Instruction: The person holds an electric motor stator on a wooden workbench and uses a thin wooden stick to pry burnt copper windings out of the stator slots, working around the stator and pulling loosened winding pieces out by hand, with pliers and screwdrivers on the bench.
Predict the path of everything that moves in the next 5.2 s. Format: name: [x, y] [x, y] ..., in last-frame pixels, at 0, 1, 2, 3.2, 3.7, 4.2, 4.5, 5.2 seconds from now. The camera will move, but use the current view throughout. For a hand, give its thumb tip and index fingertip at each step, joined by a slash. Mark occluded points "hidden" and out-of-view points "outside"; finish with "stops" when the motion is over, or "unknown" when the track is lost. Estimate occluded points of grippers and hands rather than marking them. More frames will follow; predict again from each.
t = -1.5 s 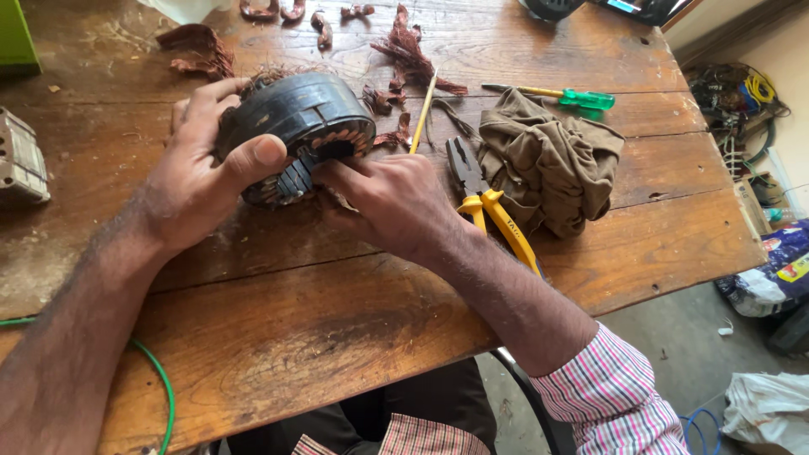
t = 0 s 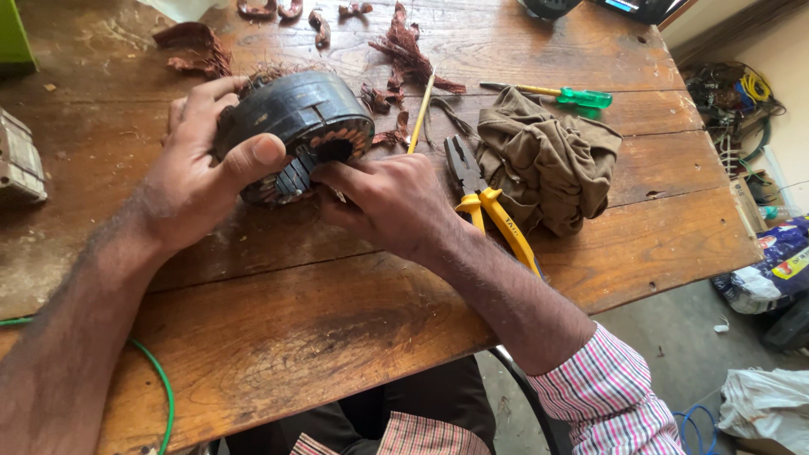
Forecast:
left hand: [274, 156]/[256, 88] [276, 154]/[260, 89] [274, 154]/[270, 112] [268, 160]/[262, 92] [275, 154]/[263, 87] [272, 154]/[267, 95] [272, 154]/[250, 86] [272, 158]/[252, 83]
right hand: [321, 198]/[316, 173] [323, 196]/[321, 173] [329, 183]/[324, 167] [318, 196]/[318, 175] [321, 202]/[323, 187] [314, 188]/[317, 170] [320, 176]/[322, 144] [321, 169]/[321, 151]

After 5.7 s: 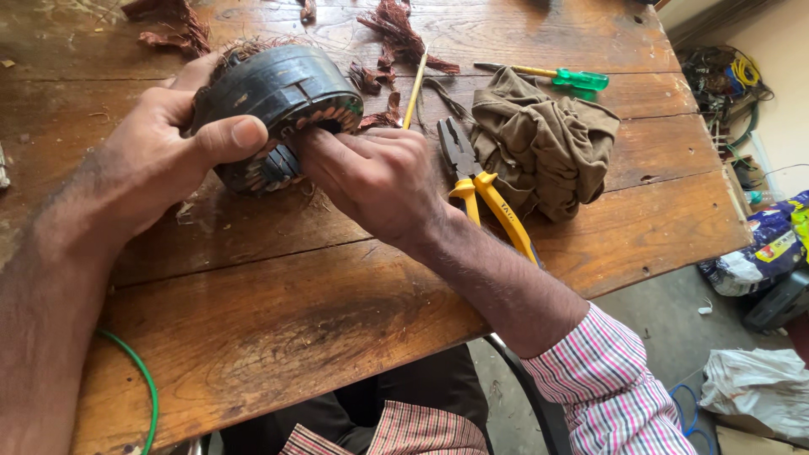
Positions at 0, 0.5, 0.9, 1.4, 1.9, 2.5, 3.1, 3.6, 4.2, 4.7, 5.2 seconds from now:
left hand: [257, 134]/[275, 88] [256, 136]/[236, 57] [253, 141]/[230, 53] [250, 140]/[231, 53] [256, 135]/[226, 52] [251, 145]/[237, 69] [253, 140]/[230, 55] [249, 145]/[227, 59] [250, 141]/[231, 56] [260, 140]/[251, 78] [265, 140]/[257, 66]
right hand: [302, 156]/[302, 137] [304, 182]/[301, 156] [311, 192]/[300, 152] [311, 190]/[303, 162] [309, 178]/[306, 154] [313, 185]/[302, 152] [309, 177]/[311, 161] [310, 167]/[307, 157] [312, 172]/[307, 152] [321, 181]/[316, 158] [315, 182]/[302, 161]

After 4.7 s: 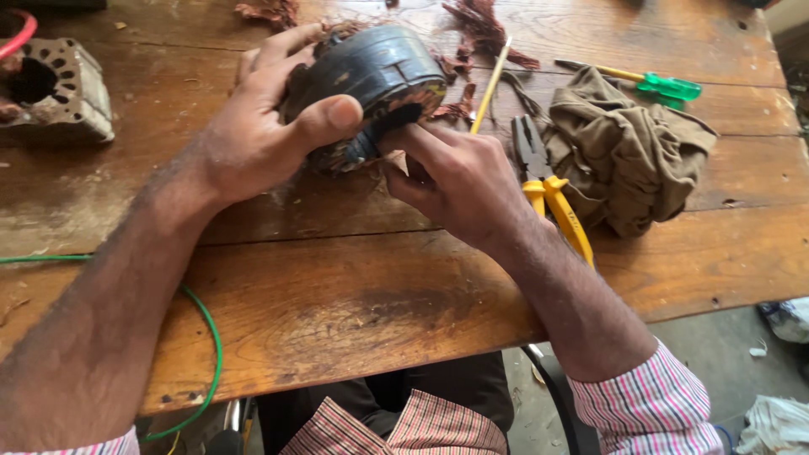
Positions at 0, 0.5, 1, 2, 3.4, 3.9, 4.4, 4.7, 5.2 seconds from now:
left hand: [345, 123]/[335, 59] [353, 123]/[344, 48] [348, 120]/[340, 44] [349, 119]/[320, 26] [339, 125]/[320, 34] [341, 123]/[314, 29] [385, 161]/[343, 72] [393, 173]/[403, 73] [390, 156]/[410, 72]
right hand: [390, 169]/[389, 145] [386, 170]/[376, 147] [387, 181]/[370, 121] [384, 160]/[378, 135] [365, 169]/[363, 142] [370, 182]/[374, 168] [391, 149]/[399, 124] [406, 153]/[409, 124] [404, 153]/[409, 138]

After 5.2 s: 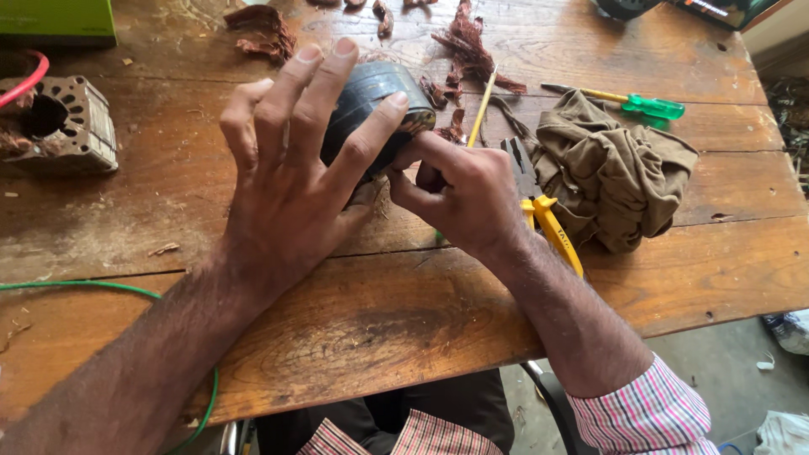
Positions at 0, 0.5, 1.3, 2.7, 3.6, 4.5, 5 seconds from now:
long screwdriver with yellow shaft and green handle: [473, 143] [473, 143] [473, 143] [484, 237] [519, 211] [490, 243] [490, 237]
left hand: [381, 181]/[396, 103] [373, 177]/[376, 113] [377, 188]/[384, 118] [382, 188]/[398, 106] [375, 191]/[393, 108] [348, 179]/[365, 119] [351, 167]/[377, 115]
right hand: [395, 177]/[399, 162] [390, 180]/[395, 146] [482, 138]/[465, 131] [437, 208]/[451, 210] [481, 161]/[431, 188] [439, 200]/[428, 203] [442, 192]/[424, 168]

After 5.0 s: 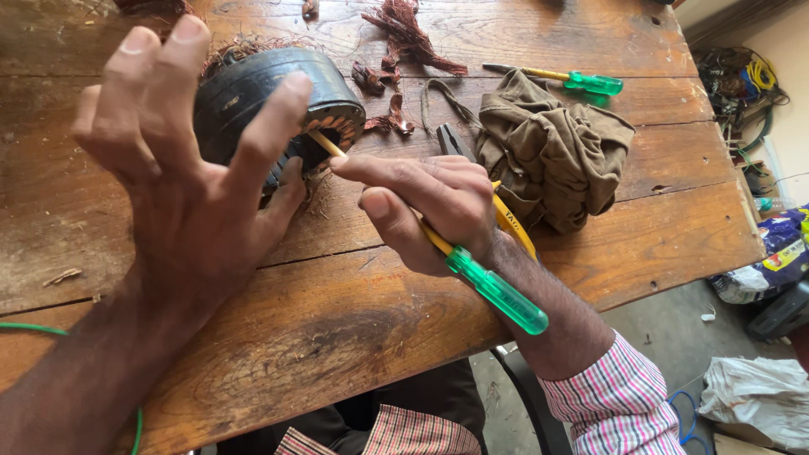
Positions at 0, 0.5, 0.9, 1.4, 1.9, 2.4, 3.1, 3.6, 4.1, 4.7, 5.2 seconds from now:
long screwdriver with yellow shaft and green handle: [427, 231] [462, 239] [434, 226] [431, 222] [423, 218] [421, 199] [420, 227] [416, 233] [413, 231] [408, 225] [412, 235]
left hand: [277, 165]/[294, 106] [293, 197]/[291, 158] [285, 186]/[279, 155] [284, 186]/[266, 166] [309, 188]/[281, 167] [292, 178]/[270, 142] [283, 176]/[271, 150] [290, 180]/[278, 141] [302, 179]/[284, 136] [303, 184]/[279, 148] [304, 183]/[277, 144]
right hand: [371, 188]/[350, 163] [409, 190]/[390, 189] [367, 184]/[364, 196] [363, 182]/[358, 190] [345, 183]/[334, 193] [349, 164]/[324, 162] [347, 200]/[323, 174] [348, 205]/[322, 177] [350, 210]/[321, 178] [338, 198]/[311, 182] [352, 212]/[318, 191]

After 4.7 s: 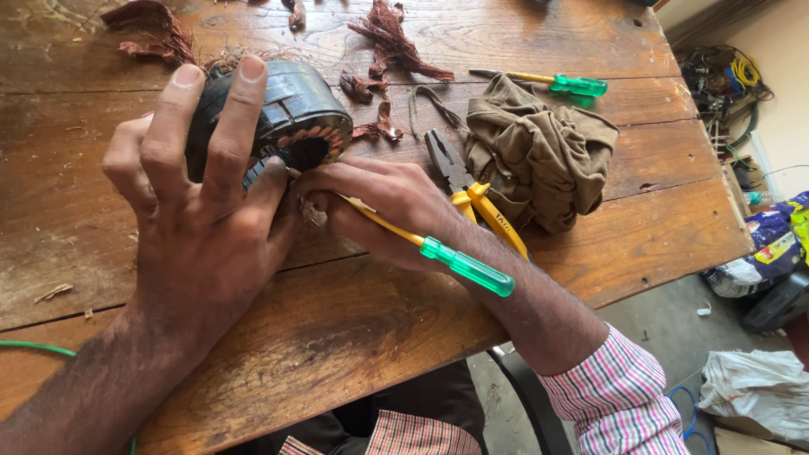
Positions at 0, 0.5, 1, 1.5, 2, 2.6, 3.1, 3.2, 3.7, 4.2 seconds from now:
long screwdriver with yellow shaft and green handle: [398, 230] [403, 240] [403, 232] [394, 237] [391, 238] [398, 237] [453, 234] [445, 233] [424, 238] [422, 231]
left hand: [293, 193]/[269, 157] [295, 192]/[267, 154] [299, 195]/[269, 165] [299, 196]/[264, 159] [297, 190]/[271, 146] [298, 187]/[269, 143] [295, 185]/[300, 146] [285, 187]/[280, 156] [299, 181]/[288, 147] [296, 171]/[288, 143]
right hand: [328, 205]/[301, 190] [343, 219]/[308, 199] [334, 205]/[307, 191] [328, 208]/[296, 187] [324, 197]/[293, 173] [336, 181]/[307, 149] [364, 187]/[387, 195] [353, 189]/[380, 198] [331, 211]/[348, 211] [331, 213]/[325, 193]

